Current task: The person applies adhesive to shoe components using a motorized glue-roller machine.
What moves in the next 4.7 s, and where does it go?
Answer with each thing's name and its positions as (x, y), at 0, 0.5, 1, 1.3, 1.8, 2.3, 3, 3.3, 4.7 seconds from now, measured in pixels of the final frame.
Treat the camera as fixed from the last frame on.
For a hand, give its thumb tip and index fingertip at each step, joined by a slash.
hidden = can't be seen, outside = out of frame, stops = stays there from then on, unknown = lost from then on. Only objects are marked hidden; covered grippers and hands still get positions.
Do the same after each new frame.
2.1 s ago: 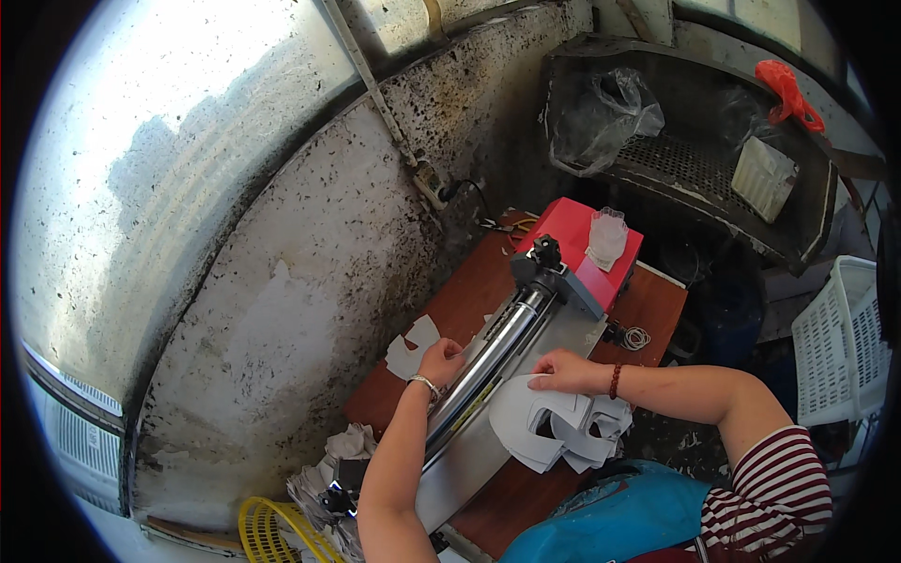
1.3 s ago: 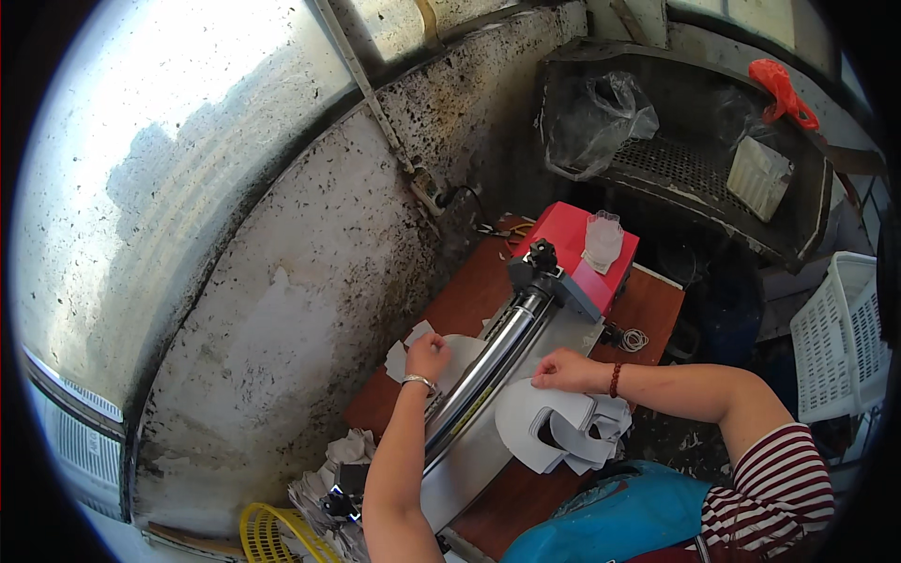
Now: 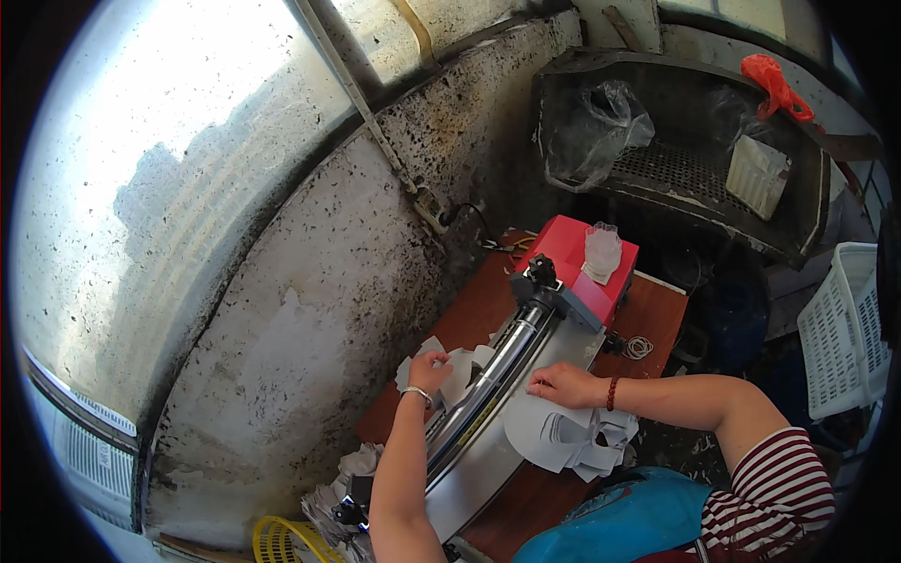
stack of white shoe pieces: (546, 429) (548, 433) (520, 403) (509, 390) (514, 401) (521, 407) (520, 409) (535, 432) (555, 406)
white U-shaped shoe piece: (463, 369) (461, 373) (450, 351) (444, 366) (447, 372) (461, 375) (469, 374) (464, 378) hidden
left hand: (450, 368)/(447, 359) (446, 378)/(449, 358) (430, 358)/(429, 330) (433, 381)/(434, 350) (435, 387)/(437, 362) (439, 397)/(443, 383) (440, 407)/(445, 390) (434, 413)/(438, 388) (478, 372)/(475, 378)
right hand: (531, 392)/(535, 390) (533, 398)/(537, 399) (498, 371)/(485, 355) (482, 362)/(470, 331) (488, 368)/(487, 359) (495, 379)/(494, 371) (506, 391)/(505, 381) (517, 408)/(522, 400) (530, 380)/(543, 378)

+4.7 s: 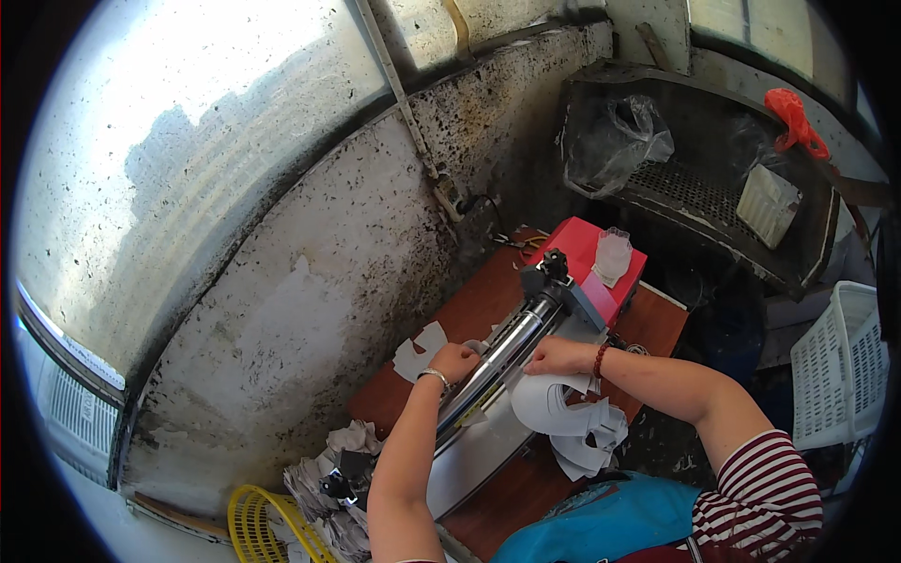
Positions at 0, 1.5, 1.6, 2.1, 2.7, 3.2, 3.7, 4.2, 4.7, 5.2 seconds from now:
stack of white shoe pieces: (549, 401) (552, 416) (553, 415) (542, 416) (534, 414) (545, 417) (523, 421) (536, 415) (533, 420) (528, 419)
white U-shaped shoe piece: hidden (475, 354) (475, 354) (442, 339) hidden hidden hidden hidden hidden hidden
white U-shaped shoe piece: hidden hidden hidden hidden hidden hidden hidden hidden (468, 354) (447, 332)
left hand: (476, 361)/(472, 367) (457, 369)/(443, 375) (455, 370)/(442, 374) (413, 333)/(411, 337) (447, 357)/(456, 348) (448, 343)/(445, 342) (468, 367)/(469, 364) (467, 360)/(462, 359) (462, 371)/(468, 367) (449, 356)/(463, 345)
right hand: (527, 372)/(540, 373) (544, 390)/(543, 387) (544, 390)/(544, 387) (542, 385)/(545, 383) (530, 387)/(541, 391) (535, 384)/(542, 384) (513, 380)/(527, 385) (527, 382)/(537, 384) (512, 380)/(526, 382) (519, 377)/(533, 380)

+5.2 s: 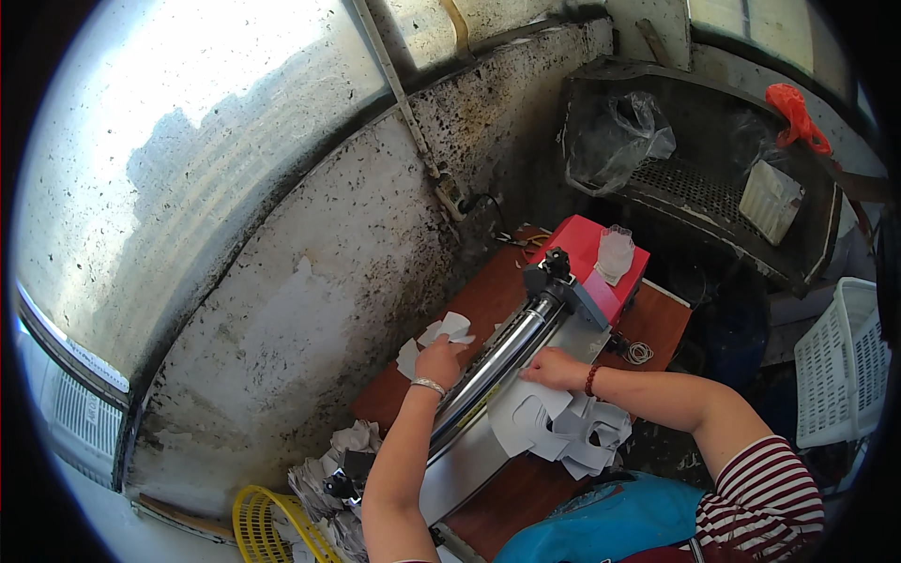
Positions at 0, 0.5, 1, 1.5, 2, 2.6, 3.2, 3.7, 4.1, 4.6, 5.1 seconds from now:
stack of white shoe pieces: (532, 418) (541, 423) (539, 419) (529, 420) (537, 422) (528, 382) (555, 422) (586, 433) stops
white U-shaped shoe piece: hidden hidden (472, 348) (452, 333) hidden hidden hidden hidden hidden hidden hidden
white U-shaped shoe piece: hidden hidden hidden hidden hidden (467, 365) (411, 337) (411, 336) (413, 349) (413, 349) hidden
white U-shaped shoe piece: hidden hidden hidden hidden hidden hidden (443, 364) (443, 364) (448, 356) (462, 349) (442, 311)
left hand: (453, 355)/(466, 345) (445, 347)/(442, 333) (471, 364)/(473, 362) (444, 348)/(451, 343) (464, 364)/(461, 365) (457, 381)/(456, 379) (390, 345)/(399, 338) (411, 360)/(422, 352) (448, 372)/(457, 366) (474, 371)/(470, 360) (444, 320)/(446, 314)
right hand: (522, 376)/(537, 379) (534, 387)/(544, 387) (523, 379)/(534, 380) (522, 379)/(535, 381) (517, 379)/(533, 383) (486, 354)/(487, 355) (520, 396)/(516, 401) (565, 404)/(560, 406) stops

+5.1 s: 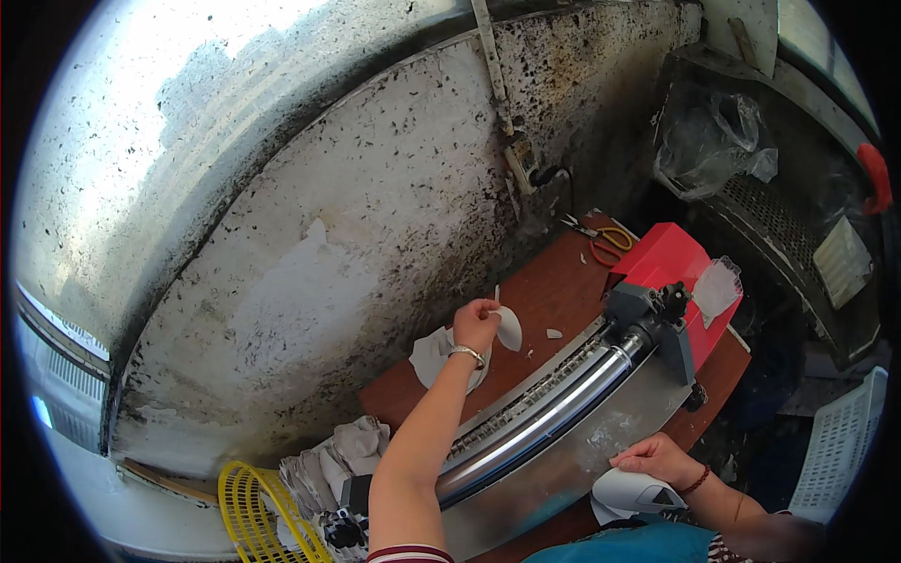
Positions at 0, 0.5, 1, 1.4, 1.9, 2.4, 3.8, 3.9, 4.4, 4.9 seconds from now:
stack of white shoe pieces: (635, 494) (634, 493) (634, 491) (634, 491) (631, 494) (631, 493) (597, 461) (595, 462) (583, 459) (601, 470)
white U-shaped shoe piece: (505, 327) (463, 351) (469, 352) (470, 359) stops
left hand: (492, 316)/(494, 308) (459, 362)/(468, 351) (476, 358)/(475, 333) (447, 351)/(439, 328) (442, 361)/(433, 344) (521, 372)/(518, 364) (573, 366)/(558, 364) (567, 370)/(553, 367) (548, 386)/(532, 386) (524, 383)/(519, 374)
right hand: (623, 465)/(613, 463) (623, 466)/(615, 463) (624, 465)/(616, 463) (624, 463)/(616, 460) (621, 464)/(613, 462) (629, 462)/(620, 466) (618, 439)/(618, 440) (616, 441)/(617, 442) (605, 437)/(614, 439) (596, 431)/(600, 432)

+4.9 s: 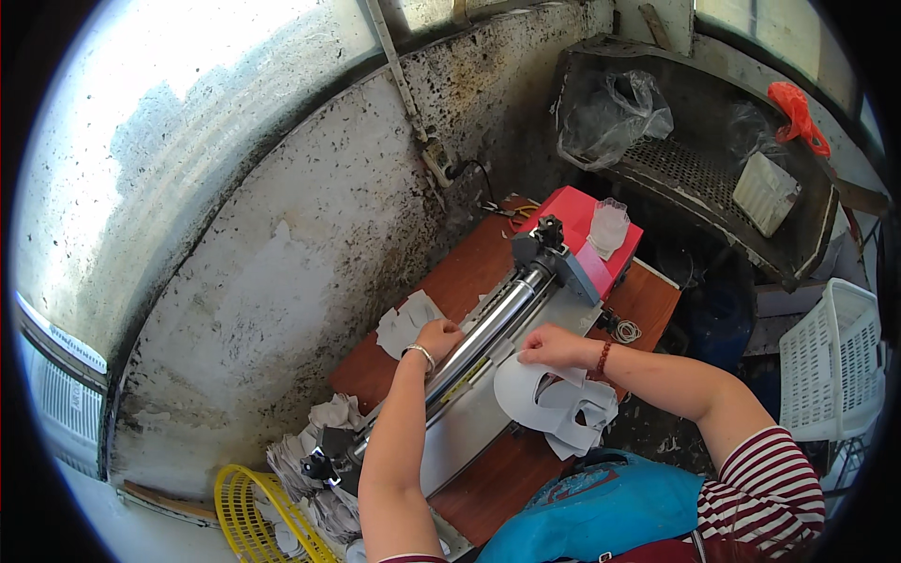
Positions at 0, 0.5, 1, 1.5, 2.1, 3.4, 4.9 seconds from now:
stack of white shoe pieces: (586, 418) (586, 418) (586, 418) (586, 418) (570, 417) (531, 393) (527, 400)
white U-shaped shoe piece: (474, 318) (436, 298) hidden hidden hidden hidden hidden
white U-shaped shoe piece: hidden hidden hidden (498, 365) (441, 323) hidden hidden
left hand: (459, 334)/(455, 330) (429, 316)/(438, 304) (434, 320)/(429, 317) (452, 339)/(458, 333) (417, 316)/(417, 300) (457, 335)/(460, 332) (451, 333)/(449, 325)
right hand: (521, 357)/(528, 361) (513, 357)/(526, 365) (524, 363)/(529, 368) (509, 351)/(511, 361) (579, 396)/(576, 380) (516, 359)/(523, 362) (517, 357)/(526, 359)

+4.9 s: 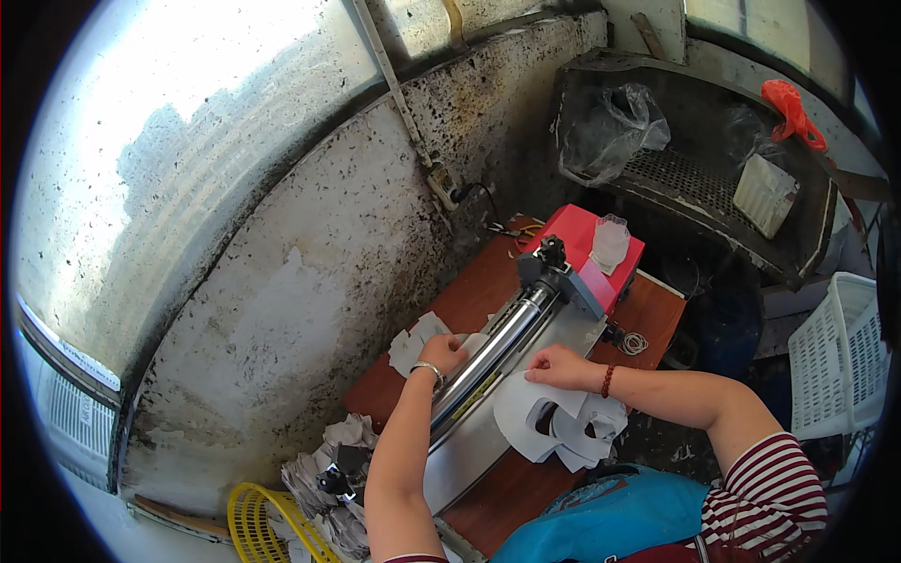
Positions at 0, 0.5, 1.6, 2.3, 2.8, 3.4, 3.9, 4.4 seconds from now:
white U-shaped shoe piece: (472, 345) (447, 313) hidden hidden hidden hidden hidden hidden
white U-shaped shoe piece: hidden hidden hidden (481, 335) (446, 328) (394, 308) (429, 341) (426, 340)
left hand: (462, 352)/(459, 344) (433, 329)/(444, 315) (462, 350)/(463, 346) (473, 353)/(471, 353) (426, 324)/(418, 321) (383, 315)/(378, 303) (436, 346)/(437, 336) (472, 352)/(471, 355)

